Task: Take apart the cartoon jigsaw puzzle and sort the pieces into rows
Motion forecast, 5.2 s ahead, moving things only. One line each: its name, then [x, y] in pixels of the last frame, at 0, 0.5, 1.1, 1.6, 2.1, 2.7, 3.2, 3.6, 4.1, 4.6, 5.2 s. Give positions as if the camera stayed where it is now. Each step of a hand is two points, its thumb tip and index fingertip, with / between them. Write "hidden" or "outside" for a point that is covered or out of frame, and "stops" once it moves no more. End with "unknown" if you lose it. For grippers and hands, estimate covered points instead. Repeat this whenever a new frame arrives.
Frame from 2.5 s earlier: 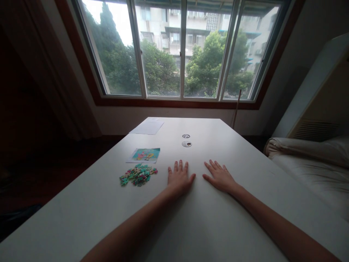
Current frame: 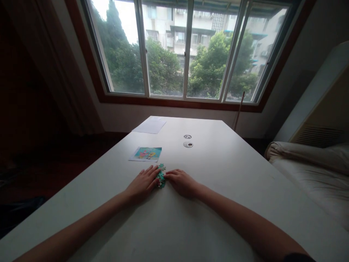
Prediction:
pile of jigsaw pieces: [161, 177] [187, 184] [180, 185] [186, 186] [182, 186] [181, 186] [181, 186] [181, 186] [179, 187] [182, 192] [186, 192]
cartoon picture sheet: [146, 154] [146, 154] [146, 154] [146, 154] [146, 154] [146, 154] [160, 157] [168, 158] [172, 160] [170, 157] [170, 157]
left hand: [159, 180]/[162, 170] [186, 185]/[188, 175] [173, 175]/[174, 170] [183, 187]/[186, 173] [176, 174]/[175, 166] [174, 173]/[174, 163] [168, 169]/[167, 163] stops
right hand: [170, 180]/[162, 178] [193, 185]/[189, 182] [191, 184]/[188, 176] [192, 182]/[188, 174] [191, 181]/[189, 169] [192, 180]/[188, 173] [192, 180]/[189, 174] [193, 179]/[189, 175] [187, 184]/[182, 174] [194, 182]/[189, 181] [201, 183]/[198, 182]

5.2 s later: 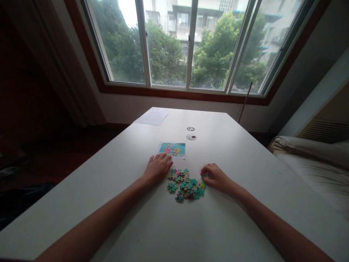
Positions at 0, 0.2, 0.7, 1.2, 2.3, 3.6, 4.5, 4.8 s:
cartoon picture sheet: [172, 151] [172, 151] [172, 151] [172, 151] [172, 151] [172, 151] [175, 144] [174, 144]
teal jigsaw piece: [204, 175] [201, 173] [196, 169] [196, 171] [197, 169] [193, 143] [191, 141] [191, 140]
left hand: [172, 162]/[172, 157] [173, 162]/[173, 157] [194, 173]/[194, 175] [192, 176]/[191, 180] [191, 170]/[191, 178] [179, 156]/[179, 153] stops
right hand: [205, 178]/[202, 177] [204, 175]/[200, 172] [199, 171]/[199, 170] [198, 172]/[197, 172] [200, 176]/[199, 176] [196, 143]/[195, 143] [193, 140]/[192, 139] [190, 156]/[188, 156]

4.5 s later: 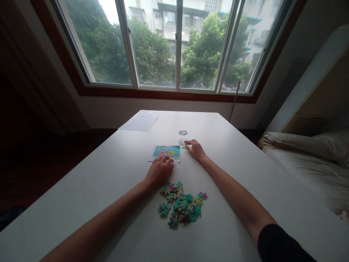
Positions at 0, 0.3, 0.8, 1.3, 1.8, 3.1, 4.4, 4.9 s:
green jigsaw piece: hidden hidden [188, 180] [187, 177] [183, 169] [186, 174] [189, 148] [188, 147]
left hand: [172, 166]/[174, 163] [171, 168]/[173, 165] [177, 175]/[178, 174] [186, 175]/[186, 178] [182, 170]/[183, 173] [185, 175]/[184, 179] [180, 175]/[181, 177] [180, 175]/[181, 178]
right hand: [186, 146]/[185, 145] [184, 166]/[182, 166] [189, 181]/[187, 178] [187, 177]/[187, 174] [188, 173]/[188, 173] [189, 177]/[188, 171] [191, 148]/[190, 147] [192, 149]/[190, 147]

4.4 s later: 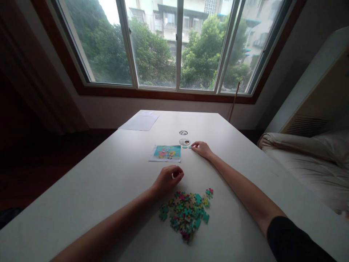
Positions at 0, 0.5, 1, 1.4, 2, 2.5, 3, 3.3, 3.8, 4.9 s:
pink and teal jigsaw piece: [209, 193] [209, 193] [209, 192] [195, 178] [192, 176] [190, 177] [189, 174] [190, 174] [188, 163] [186, 162]
left hand: [182, 174]/[182, 177] [182, 175]/[182, 177] [183, 174]/[183, 177] [188, 179]/[188, 182] [187, 176]/[187, 179] [187, 176]/[188, 178] [186, 173]/[185, 177] [186, 172]/[185, 176] [178, 169]/[181, 164] [180, 171]/[184, 163]
right hand: [192, 148]/[191, 147] [193, 148]/[191, 147] [214, 198]/[212, 191] [197, 183]/[198, 180] [194, 176]/[193, 173] [193, 175]/[193, 174] [196, 176]/[194, 174] [195, 175]/[195, 175] [191, 162]/[192, 162] [192, 163]/[190, 163]

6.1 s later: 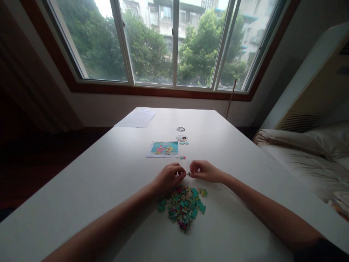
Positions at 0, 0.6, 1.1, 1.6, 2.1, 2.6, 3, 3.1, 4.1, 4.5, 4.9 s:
pale green jigsaw piece: [189, 174] [185, 167] [186, 168] [191, 160] [186, 151] [181, 148] stops
yellow-green jigsaw piece: [203, 192] [203, 192] [203, 192] [203, 192] [203, 192] [203, 192] [203, 192] [203, 192] [202, 193] [187, 170] [185, 168]
left hand: [185, 174]/[187, 177] [184, 168]/[184, 171] [184, 168]/[183, 172] [182, 169]/[182, 171] [182, 169]/[182, 172] [182, 169]/[182, 172] [181, 169]/[182, 172] [181, 169]/[182, 172] [182, 169]/[183, 172] [184, 171]/[185, 174] [183, 168]/[183, 171]
right hand: [191, 176]/[192, 174] [192, 164]/[192, 163] [190, 169]/[190, 168] [196, 161]/[195, 161] [189, 152]/[189, 152] [184, 148]/[183, 147] [182, 146]/[183, 146] [182, 146]/[183, 146] [206, 199]/[205, 193] [189, 176]/[189, 170] [188, 168]/[188, 163]

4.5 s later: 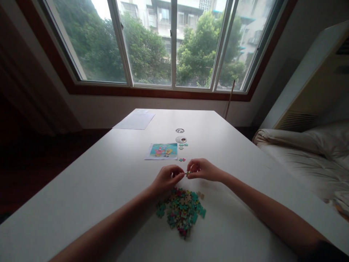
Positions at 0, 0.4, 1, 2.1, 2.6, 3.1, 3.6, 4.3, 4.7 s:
yellow-green jigsaw piece: [187, 173] [184, 171] [185, 167] [182, 164] stops
tan-backed jigsaw piece: [201, 196] [201, 196] [201, 196] [201, 196] [201, 196] [200, 196] [199, 182] [185, 171] [184, 170]
left hand: [184, 174]/[184, 176] [183, 170]/[182, 174] [179, 166]/[179, 169] [177, 171]/[181, 164] [177, 171]/[181, 165] [176, 170]/[180, 167] [177, 171]/[181, 172] [185, 171]/[184, 175] [184, 172]/[183, 175]
right hand: [188, 179]/[188, 173] [188, 171]/[188, 166] [190, 168]/[189, 167] [188, 166]/[184, 165] [188, 166]/[185, 165] [204, 202]/[199, 192] [202, 183]/[199, 184] [187, 171]/[186, 167] [187, 176]/[186, 166]

